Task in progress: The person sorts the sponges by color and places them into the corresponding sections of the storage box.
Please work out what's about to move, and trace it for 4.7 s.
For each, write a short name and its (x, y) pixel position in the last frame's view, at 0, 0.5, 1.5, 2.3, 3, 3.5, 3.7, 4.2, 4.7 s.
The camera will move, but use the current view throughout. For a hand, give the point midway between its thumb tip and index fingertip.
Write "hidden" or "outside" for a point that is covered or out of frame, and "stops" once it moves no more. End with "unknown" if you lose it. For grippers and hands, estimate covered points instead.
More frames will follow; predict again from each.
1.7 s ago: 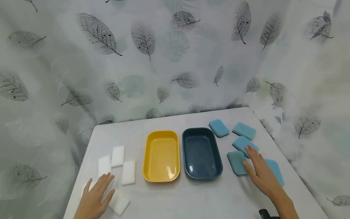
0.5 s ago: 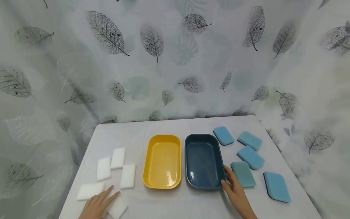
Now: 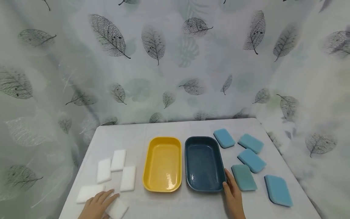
white rectangular sponge: (117, 207) (120, 199) (153, 180) (178, 170) (199, 169) (205, 170) (205, 171) (209, 178) (212, 175)
left hand: (115, 206) (119, 199) (152, 181) (178, 172) (197, 166) (204, 164) (204, 165) (208, 171) (211, 167)

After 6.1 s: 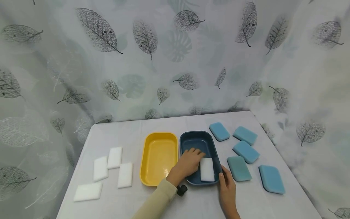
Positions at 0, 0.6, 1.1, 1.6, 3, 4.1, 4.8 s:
white rectangular sponge: (125, 175) (125, 175) (125, 175) (125, 175) (125, 175) (125, 174) (130, 165)
left hand: (204, 157) (190, 154) (171, 150) (151, 153) (126, 170) (121, 171) (123, 162)

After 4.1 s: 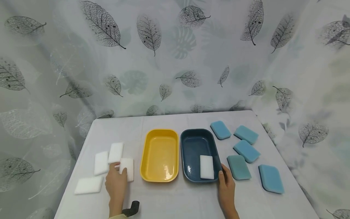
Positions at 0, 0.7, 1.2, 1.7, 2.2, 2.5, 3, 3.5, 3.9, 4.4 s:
white rectangular sponge: (126, 170) (131, 161) (152, 154) (169, 150) (185, 151) (189, 151) (191, 153) (192, 158) (193, 164) (195, 167)
left hand: (122, 167) (125, 158) (146, 150) (166, 143) (181, 143) (186, 143) (190, 146) (191, 148) (194, 154) (195, 159)

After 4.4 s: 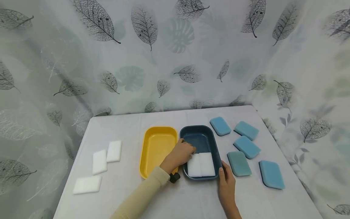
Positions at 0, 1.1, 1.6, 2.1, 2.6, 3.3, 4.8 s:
left hand: (195, 156) (180, 144) (147, 142) (130, 146) (124, 152) (118, 153) (118, 153)

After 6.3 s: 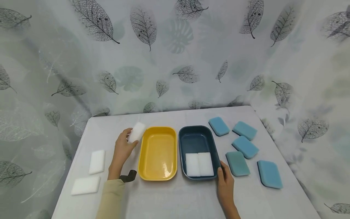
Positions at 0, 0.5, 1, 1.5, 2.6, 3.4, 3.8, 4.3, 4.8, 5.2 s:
white rectangular sponge: (137, 133) (153, 127) (175, 128) (192, 135) (197, 144) stops
left hand: (136, 135) (151, 130) (173, 130) (190, 139) (196, 145) (197, 146) (196, 147) (198, 143) (188, 135) (168, 127)

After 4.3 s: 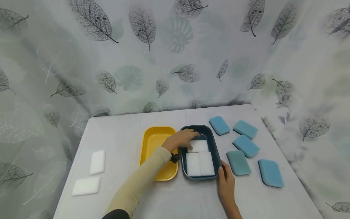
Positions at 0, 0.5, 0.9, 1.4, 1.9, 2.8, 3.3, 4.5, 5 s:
white rectangular sponge: (97, 162) (97, 162) (97, 162) (97, 162) (97, 162) (97, 162) (97, 162) (125, 148) (145, 142)
left hand: (198, 143) (188, 134) (168, 127) (141, 127) (114, 139) (102, 154) (98, 163) (123, 150) (144, 143)

